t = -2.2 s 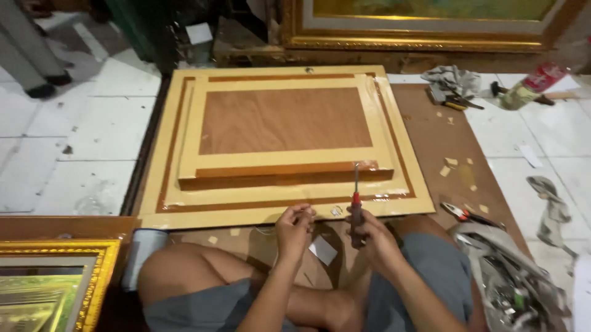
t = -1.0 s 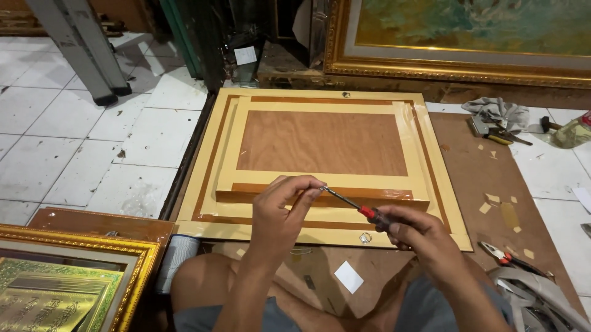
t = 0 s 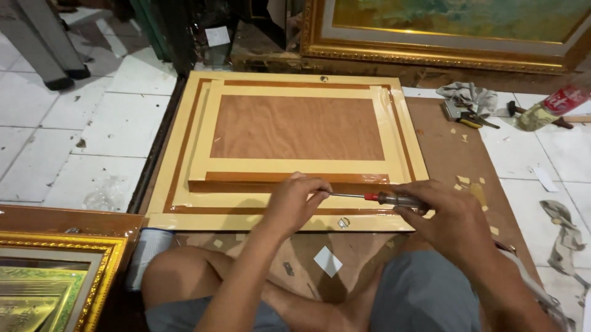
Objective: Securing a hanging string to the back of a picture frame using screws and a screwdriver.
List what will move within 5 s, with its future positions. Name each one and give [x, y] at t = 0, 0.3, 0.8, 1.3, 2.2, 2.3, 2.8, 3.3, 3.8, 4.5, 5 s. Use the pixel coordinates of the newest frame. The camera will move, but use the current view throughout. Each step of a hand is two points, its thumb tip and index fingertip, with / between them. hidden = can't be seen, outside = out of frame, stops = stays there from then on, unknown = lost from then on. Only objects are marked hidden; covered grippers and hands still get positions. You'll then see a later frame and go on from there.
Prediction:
screwdriver with red and black handle: [374, 197] [373, 208] [353, 208] [349, 206] [342, 206] [342, 205] [347, 204] [335, 209] [337, 208] [333, 210] [342, 209]
small metal screw: [330, 194] [343, 212] [340, 218] [343, 220] [335, 220] [335, 219] [335, 220] [327, 224] [327, 224] [327, 226] [334, 223]
left hand: [327, 193]/[333, 192] [347, 216]/[349, 213] [335, 227]/[342, 221] [336, 228]/[340, 222] [263, 217]/[262, 205] [254, 216]/[239, 200] [272, 223]/[239, 197] [277, 226]/[241, 197] stops
right hand: [396, 211]/[394, 188] [384, 210]/[382, 202] [363, 207]/[360, 207] [356, 203]/[355, 207] [353, 203]/[349, 204] [350, 202]/[348, 203] [338, 194]/[358, 188] [330, 202]/[332, 202] [355, 193]/[338, 198] [343, 196]/[333, 209] [338, 210]/[354, 191]

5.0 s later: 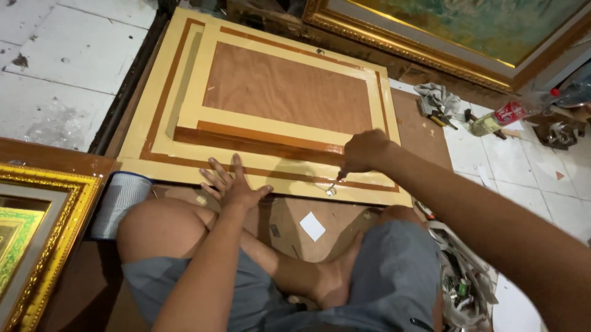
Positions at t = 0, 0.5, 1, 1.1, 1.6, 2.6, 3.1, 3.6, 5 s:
right hand: [339, 176]/[353, 161] [336, 166]/[341, 171] [351, 166]/[342, 177] [340, 172]/[341, 177] [358, 167]/[336, 181] [348, 163]/[359, 173] [340, 170]/[341, 175] [350, 174]/[341, 178] [342, 177]/[340, 177]

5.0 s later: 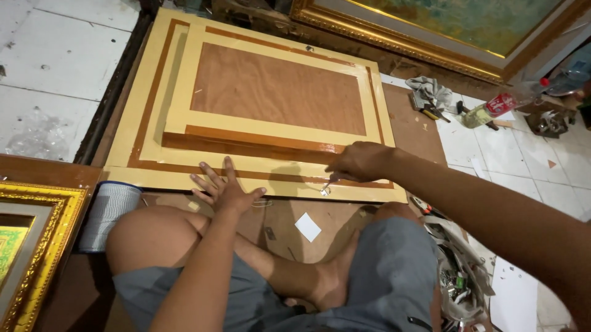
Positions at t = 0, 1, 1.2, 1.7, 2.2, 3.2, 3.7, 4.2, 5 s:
right hand: [334, 177]/[333, 177] [332, 177]/[336, 145] [344, 173]/[335, 180] [347, 175]/[323, 155] [329, 178]/[341, 173] [340, 174]/[330, 179] [348, 174]/[328, 155] [326, 173]/[333, 169] [331, 179]/[344, 152]

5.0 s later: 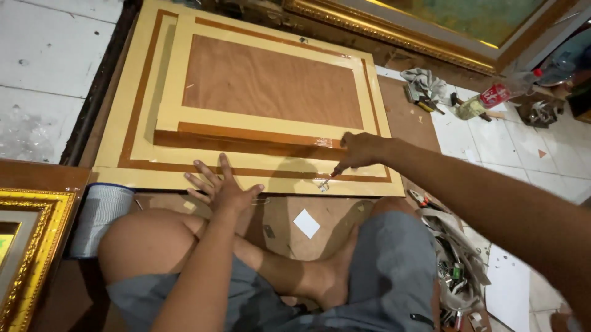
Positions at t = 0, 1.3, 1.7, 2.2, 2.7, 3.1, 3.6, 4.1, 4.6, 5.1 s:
screwdriver with red and black handle: [335, 172] [335, 171] [327, 170] [329, 172] [341, 170] [364, 177] [351, 178] stops
left hand: [262, 186]/[220, 154] [262, 186]/[220, 153] [261, 187]/[219, 154] [262, 187]/[220, 154] [262, 186]/[221, 156] [311, 217]/[317, 190] [298, 209]/[297, 179] [297, 212]/[291, 176] stops
right hand: [331, 177]/[344, 149] [332, 174]/[337, 153] [328, 165]/[326, 166] [339, 167]/[334, 171] [339, 157]/[356, 168] [380, 179]/[373, 168] [366, 179]/[355, 167] stops

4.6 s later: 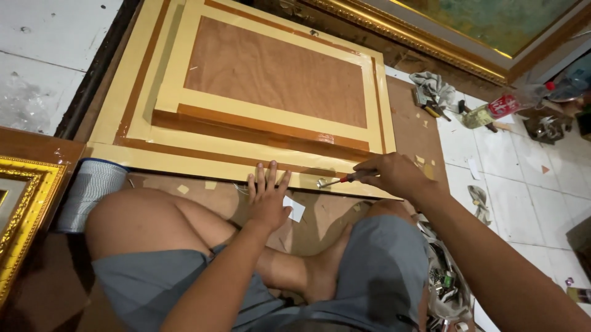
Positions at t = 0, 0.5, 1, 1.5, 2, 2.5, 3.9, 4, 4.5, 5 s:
screwdriver with red and black handle: [347, 179] [343, 177] [343, 177] [344, 178] [344, 176] [341, 177] [343, 176] [344, 174] [344, 178] [285, 213]
left hand: [290, 207]/[289, 171] [290, 207]/[289, 173] [290, 207]/[290, 173] [289, 208]/[290, 174] [294, 211]/[295, 172] [294, 212]/[294, 172] [300, 214]/[306, 184] [299, 213]/[306, 182] [287, 192]/[291, 181] [236, 174]/[241, 170]
right hand: [359, 180]/[353, 167] [362, 178]/[352, 166] [362, 179]/[352, 167] [361, 180]/[352, 168] [349, 167]/[349, 169] [356, 178]/[342, 180] [356, 179]/[344, 181] [356, 178]/[343, 178] [361, 174]/[355, 180] [300, 223]/[295, 210]

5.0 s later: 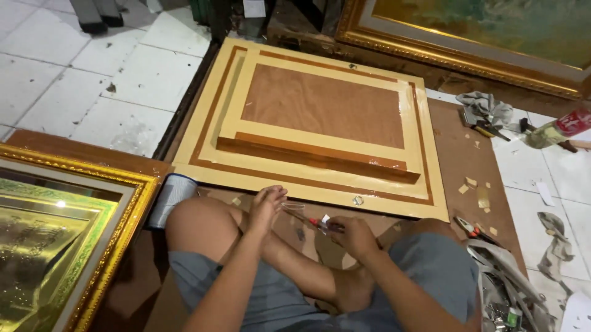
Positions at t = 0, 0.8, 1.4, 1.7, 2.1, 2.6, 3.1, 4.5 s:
screwdriver with red and black handle: [316, 222] [314, 238] [314, 238] [314, 238] [314, 238] [314, 238] [314, 238] hidden
blue spool of white string: [171, 200] [171, 200] [175, 191] [179, 187] [177, 188] [184, 155] [298, 123] [307, 169]
left hand: [276, 188]/[281, 185] [154, 180]/[150, 180] [145, 184]/[141, 182] [165, 185]/[155, 184] [167, 180]/[153, 177] [195, 168]/[165, 139] [318, 138]/[298, 114] [312, 187]/[303, 156]
right hand: [332, 235]/[327, 222] [211, 170]/[210, 165] [191, 169]/[187, 170] [195, 177]/[197, 179] [187, 183]/[189, 180] [192, 159]/[201, 154] [298, 89]/[304, 76] [357, 125]/[358, 119]

